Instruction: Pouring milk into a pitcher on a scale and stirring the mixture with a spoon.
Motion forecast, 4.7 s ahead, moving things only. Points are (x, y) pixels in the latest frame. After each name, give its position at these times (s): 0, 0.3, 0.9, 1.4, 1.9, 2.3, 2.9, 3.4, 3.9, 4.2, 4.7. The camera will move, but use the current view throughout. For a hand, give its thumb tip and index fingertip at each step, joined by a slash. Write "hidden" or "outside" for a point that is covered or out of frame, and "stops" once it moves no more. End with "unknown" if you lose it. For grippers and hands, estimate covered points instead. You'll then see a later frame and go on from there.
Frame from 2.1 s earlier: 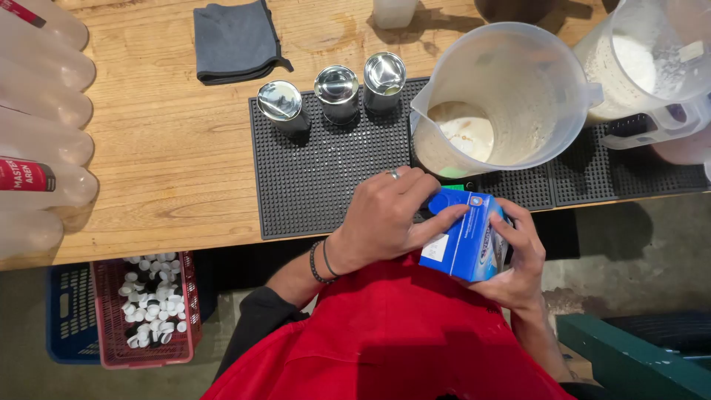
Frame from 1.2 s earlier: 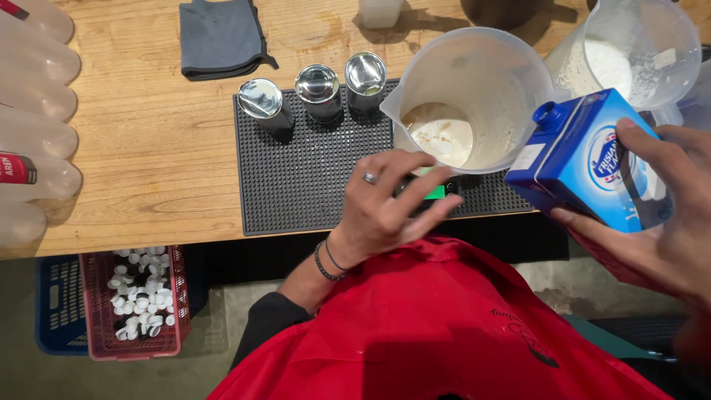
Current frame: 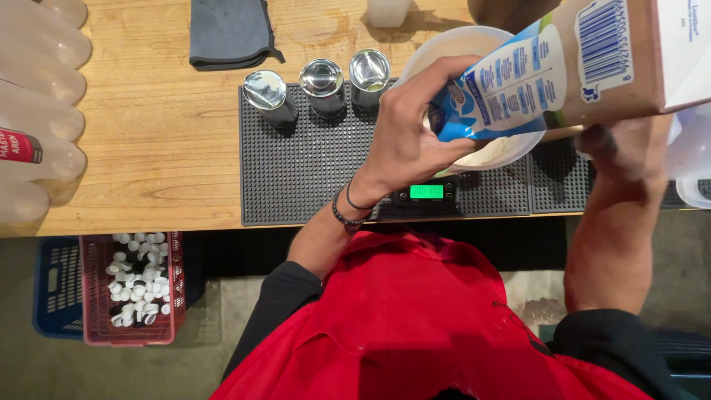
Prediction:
blue milk carton: (578, 72) (570, 72) (565, 77) (593, 87) (581, 90) (564, 89) (569, 91) (562, 92) (569, 91) (568, 89) (569, 99)
left hand: (483, 132)/(484, 71) (472, 126)/(482, 73) (489, 108)/(485, 66) (514, 110)/(525, 76) (425, 145)/(403, 113) (425, 154)/(408, 133) (391, 151)/(385, 140) (378, 162)/(376, 155) stops
right hand: (588, 128)/(615, 33) (567, 97)/(589, 75) (600, 96)/(642, 41) (538, 131)/(570, 77) (588, 114)/(644, 85) (578, 114)/(638, 66) (592, 107)/(633, 66) (611, 111)/(635, 77) (633, 116)/(645, 77) (623, 110)/(641, 74) (615, 99)/(632, 89)

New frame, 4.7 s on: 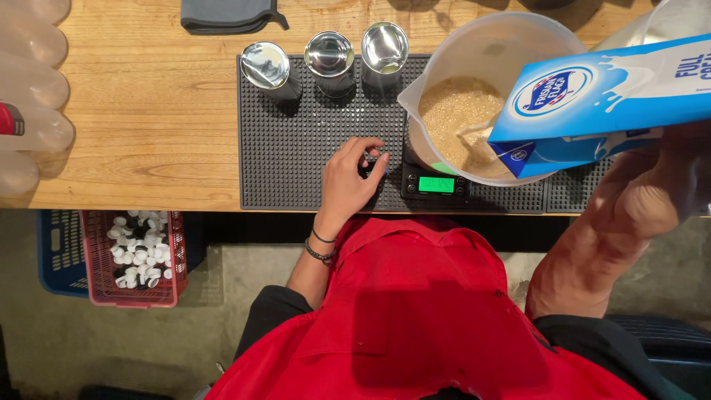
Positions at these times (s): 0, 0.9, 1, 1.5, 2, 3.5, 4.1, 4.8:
blue milk carton: (617, 102) (614, 95) (613, 96) (620, 101) (627, 100) (669, 121) (645, 158) (621, 260)
blue screw cap: hidden (380, 169) (381, 170) (386, 169) (385, 167) (526, 128) (520, 174) hidden
left hand: (384, 155)/(382, 148) (385, 175)/(381, 156) (386, 178)/(381, 158) (393, 174)/(384, 166) (393, 173)/(383, 163) (528, 141)/(534, 111) (491, 178)/(524, 173) (533, 312)/(581, 312)
right hand: (673, 108)/(697, 98) (673, 102)/(699, 105) (676, 102)/(706, 96) (696, 117)/outside outside outside outside (651, 296)/(615, 221)

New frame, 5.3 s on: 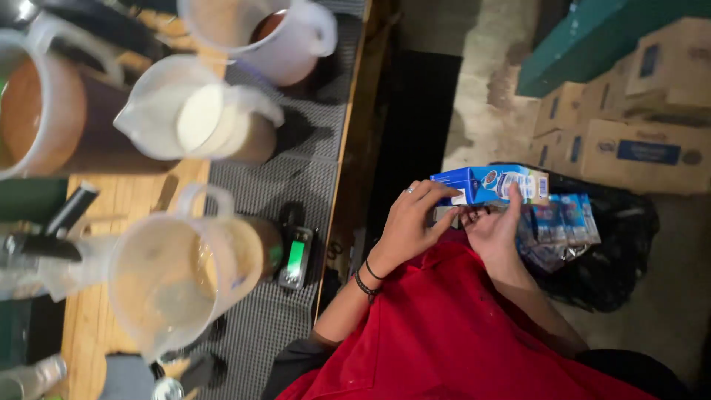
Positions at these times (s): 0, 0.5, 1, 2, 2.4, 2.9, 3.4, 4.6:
blue milk carton: (492, 186) (599, 252) hidden hidden hidden hidden hidden hidden
blue milk carton: hidden hidden hidden outside outside outside (352, 217) (293, 251)
blue screw cap: hidden hidden hidden hidden outside outside hidden (210, 367)
left hand: (456, 213)/(458, 195) (540, 222)/(552, 207) (454, 166)/(452, 153) (352, 60)/(341, 51) (362, 34)/(352, 28) (338, 82)/(327, 75) (319, 263)/(299, 244) (225, 364)/(193, 363)
right hand: (516, 185)/(486, 198) (630, 261)/(590, 259) (455, 134)/(460, 120) outside outside outside (392, 203)/(326, 203) (348, 263)/(272, 228)

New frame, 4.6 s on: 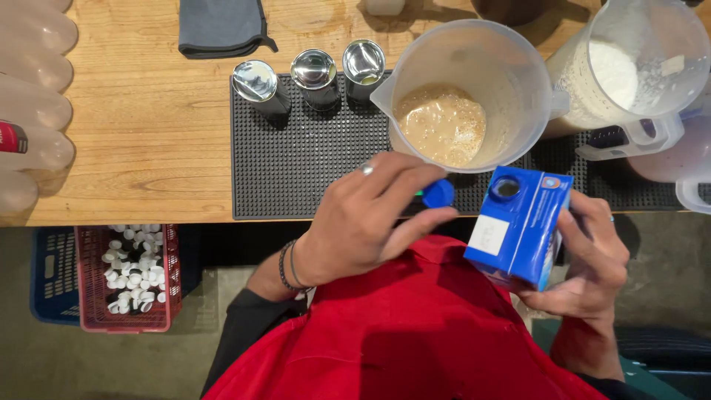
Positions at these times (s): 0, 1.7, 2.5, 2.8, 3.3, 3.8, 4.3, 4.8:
blue milk carton: (520, 228) (606, 71) (597, 84) (584, 84) (586, 90) (590, 85) (580, 83) (589, 79)
blue screw cap: (438, 194) hidden (366, 186) (367, 181) (369, 179) (370, 178) (377, 169) (393, 167)
left hand: (454, 216)/(437, 173) (511, 127)/(497, 62) (399, 166)/(378, 148) (378, 186)/(366, 165) (372, 187)/(367, 169) (376, 183)/(368, 172) (387, 175)/(375, 159) (406, 173)/(390, 154)
right hand: (515, 287)/(563, 211) outside (644, 104)/(691, 68) (635, 94)/(679, 71) (637, 83)/(659, 74) (640, 72)/(662, 64) (640, 78)/(670, 58) (639, 76)/(668, 59)

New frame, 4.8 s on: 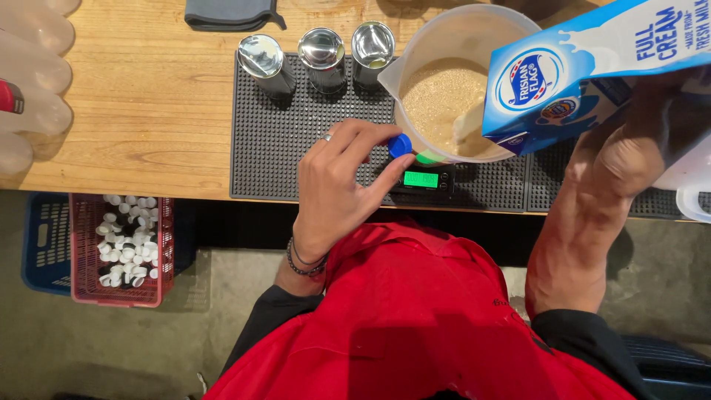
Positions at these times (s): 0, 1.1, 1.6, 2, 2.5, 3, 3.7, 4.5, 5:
blue milk carton: (605, 69) (605, 65) (605, 71) (607, 68) (612, 69) (613, 63) (617, 69) (627, 101) (637, 269)
blue screw cap: (399, 146) (407, 143) (410, 144) (412, 143) (414, 144) (414, 143) (418, 141) (494, 117) hidden
left hand: (411, 154)/(397, 133) (419, 150)/(407, 132) (421, 150)/(410, 133) (423, 151)/(410, 133) (423, 150)/(412, 133) (425, 152)/(412, 133) (428, 151)/(416, 131) (502, 134)/(486, 115) (601, 298)/(642, 319)
right hand: (658, 69)/(689, 51) (672, 58)/(690, 42) (688, 81)/(694, 37) (687, 105)/(704, 51) (691, 79)/(709, 48) (704, 89)/outside outside outside outside

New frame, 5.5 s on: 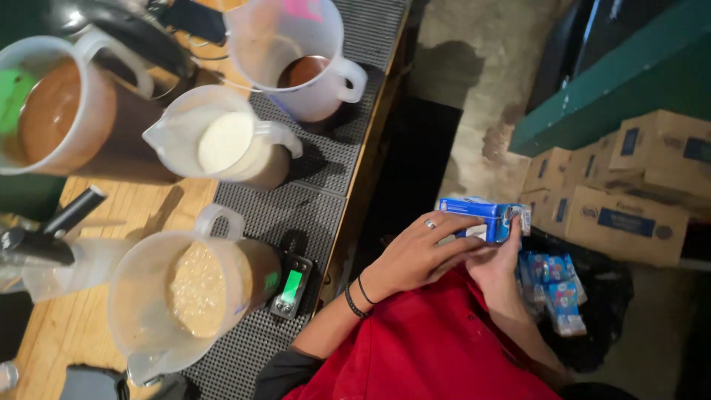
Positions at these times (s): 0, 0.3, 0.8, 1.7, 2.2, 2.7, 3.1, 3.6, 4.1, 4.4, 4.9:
blue milk carton: (483, 219) (541, 256) hidden hidden hidden hidden hidden hidden hidden hidden hidden
blue milk carton: hidden hidden hidden outside outside (362, 98) (354, 266) (322, 330) (338, 338) (345, 342) (354, 348)
left hand: (468, 253)/(480, 241) (489, 271)/(487, 253) (401, 200)/(397, 186) (339, 91)/(327, 87) (350, 78)/(339, 74) (381, 141)/(333, 114) (350, 321)/(293, 276) outside/(222, 399) (257, 396)/(260, 398) outside/(277, 397) outside
right hand: (521, 216)/(486, 211) (570, 274)/(523, 267) (422, 129)/(427, 114) outside outside (371, 133)/(373, 70) (364, 261)/(306, 246) (337, 346)/(295, 321) (366, 333)/(313, 315) (358, 321)/(319, 324) (382, 342)/(324, 343)

